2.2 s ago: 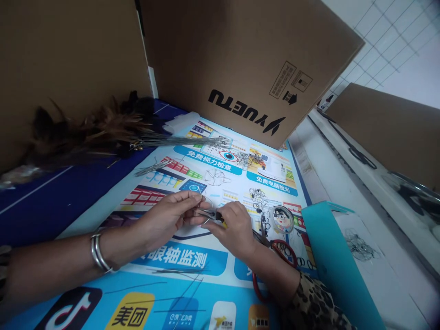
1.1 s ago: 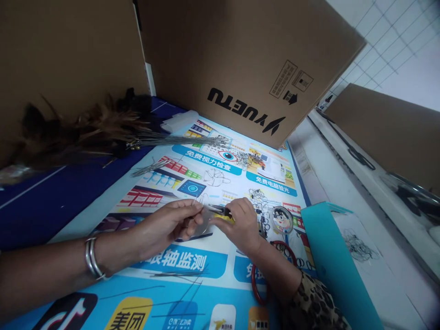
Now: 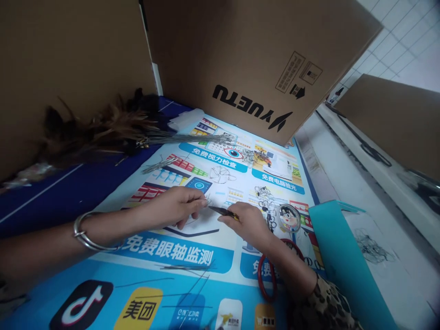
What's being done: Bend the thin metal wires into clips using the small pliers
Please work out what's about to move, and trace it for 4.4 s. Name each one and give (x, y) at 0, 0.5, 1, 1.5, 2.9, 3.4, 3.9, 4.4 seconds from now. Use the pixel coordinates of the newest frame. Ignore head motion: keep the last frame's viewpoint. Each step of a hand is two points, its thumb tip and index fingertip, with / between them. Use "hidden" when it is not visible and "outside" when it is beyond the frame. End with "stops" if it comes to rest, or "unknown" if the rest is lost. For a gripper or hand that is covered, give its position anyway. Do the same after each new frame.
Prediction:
left hand: (210, 205)/(201, 214) (211, 199)/(201, 210) (207, 187)/(200, 198) (214, 197)/(202, 210) (211, 198)/(202, 213) (209, 194)/(202, 209) (205, 188)/(202, 199) (209, 195)/(207, 199)
right hand: (218, 218)/(227, 219) (217, 221)/(227, 224) (216, 216)/(230, 216) (206, 226)/(221, 219) (227, 212)/(232, 212) (223, 216)/(230, 217) (220, 219)/(228, 223) (227, 216)/(234, 221)

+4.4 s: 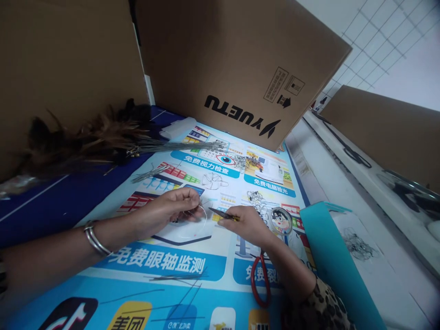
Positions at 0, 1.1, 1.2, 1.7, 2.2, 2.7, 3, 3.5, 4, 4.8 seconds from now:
small yellow-handled pliers: (228, 216) (222, 221) (221, 221) (220, 220) stops
thin bent metal wire: (201, 209) (199, 221) (200, 221) (201, 219) (200, 219) (198, 217) (197, 219) (196, 220) (197, 220) (200, 218)
left hand: (201, 201)/(199, 205) (201, 220)/(198, 224) (200, 221)/(199, 224) (202, 220)/(198, 225) (202, 220)/(197, 224) (196, 218)/(193, 220) (195, 218)/(192, 222) (192, 222)/(190, 226) (193, 222)/(192, 225) (203, 216)/(199, 220)
right hand: (219, 221)/(226, 226) (212, 228)/(221, 231) (212, 228)/(220, 231) (210, 225)/(217, 228) (209, 224)/(215, 228) (212, 225)/(218, 224) stops

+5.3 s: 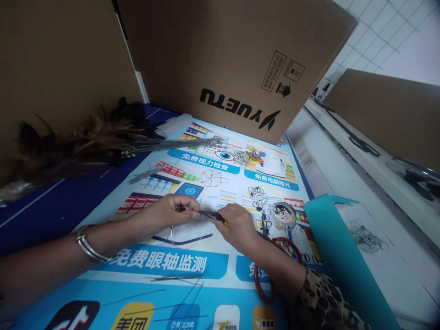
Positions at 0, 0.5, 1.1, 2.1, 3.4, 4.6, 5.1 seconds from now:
left hand: (200, 215)/(196, 216) (196, 216)/(193, 220) (195, 214)/(193, 219) (192, 219)/(190, 224) (196, 214)/(195, 218) (198, 211)/(198, 215) (198, 212)/(199, 216)

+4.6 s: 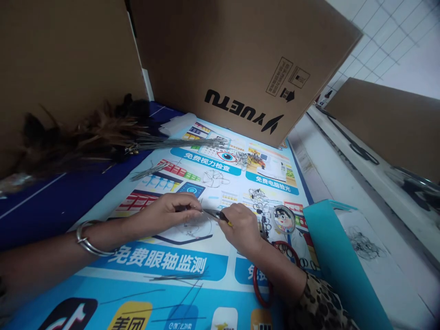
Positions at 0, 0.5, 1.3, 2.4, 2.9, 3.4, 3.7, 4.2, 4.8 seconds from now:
small yellow-handled pliers: (221, 215) (220, 218) (223, 222) (217, 221) stops
left hand: (200, 212)/(199, 215) (200, 212)/(200, 216) (200, 214)/(204, 216) (195, 209)/(200, 210) (196, 210)/(200, 212) (195, 212)/(201, 214) (195, 211)/(201, 213) (190, 205)/(197, 207) (190, 203)/(193, 211)
right hand: (219, 219)/(223, 220) (210, 221)/(212, 220) (212, 224)/(212, 220) (208, 228)/(214, 230) (208, 230)/(215, 232) (208, 230)/(216, 233) (208, 229)/(215, 231) stops

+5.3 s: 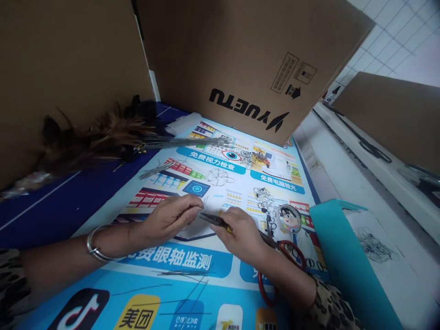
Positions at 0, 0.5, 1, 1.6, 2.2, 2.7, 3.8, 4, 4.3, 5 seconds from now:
left hand: (197, 208)/(200, 213) (197, 213)/(202, 216) (195, 208)/(199, 214) (196, 196)/(195, 206) (197, 205)/(200, 212) (202, 212)/(203, 211) (203, 215)/(199, 219) (202, 216)/(200, 219) (203, 216)/(200, 219) (203, 211)/(198, 221)
right hand: (212, 227)/(217, 227) (211, 230)/(216, 234) (211, 229)/(217, 233) (216, 223)/(221, 228) (213, 227)/(217, 230) (214, 226)/(220, 232) (219, 223)/(219, 222) (222, 220)/(220, 219) stops

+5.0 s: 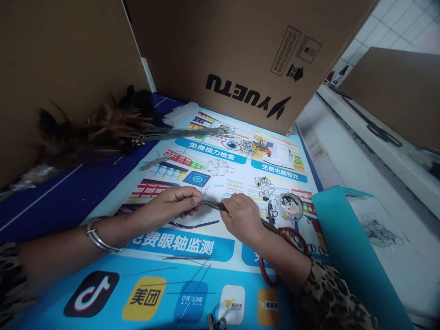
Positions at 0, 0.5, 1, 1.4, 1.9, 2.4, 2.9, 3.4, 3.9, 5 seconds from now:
small yellow-handled pliers: (221, 206) (220, 206) (220, 206) (218, 208) (218, 210) (218, 210) (218, 211) (218, 211) (231, 200) (215, 195)
thin bent metal wire: (202, 202) (201, 202) (203, 200) (203, 201) (202, 202) (203, 203) (203, 203) (203, 204) (203, 194) (197, 189)
left hand: (203, 199)/(199, 209) (205, 200)/(198, 209) (205, 200)/(199, 210) (204, 202)/(199, 210) (203, 203)/(200, 212) (203, 203)/(198, 212) (204, 203)/(199, 212) (204, 203)/(200, 212) (201, 187)/(197, 197) (197, 185)/(191, 191)
right hand: (223, 208)/(222, 207) (224, 207)/(224, 205) (223, 209)/(225, 209) (222, 211)/(225, 211) (220, 213)/(224, 210) (218, 215)/(223, 211) (218, 215)/(223, 211) (217, 215)/(223, 212) (226, 204)/(231, 200) (221, 196)/(223, 197)

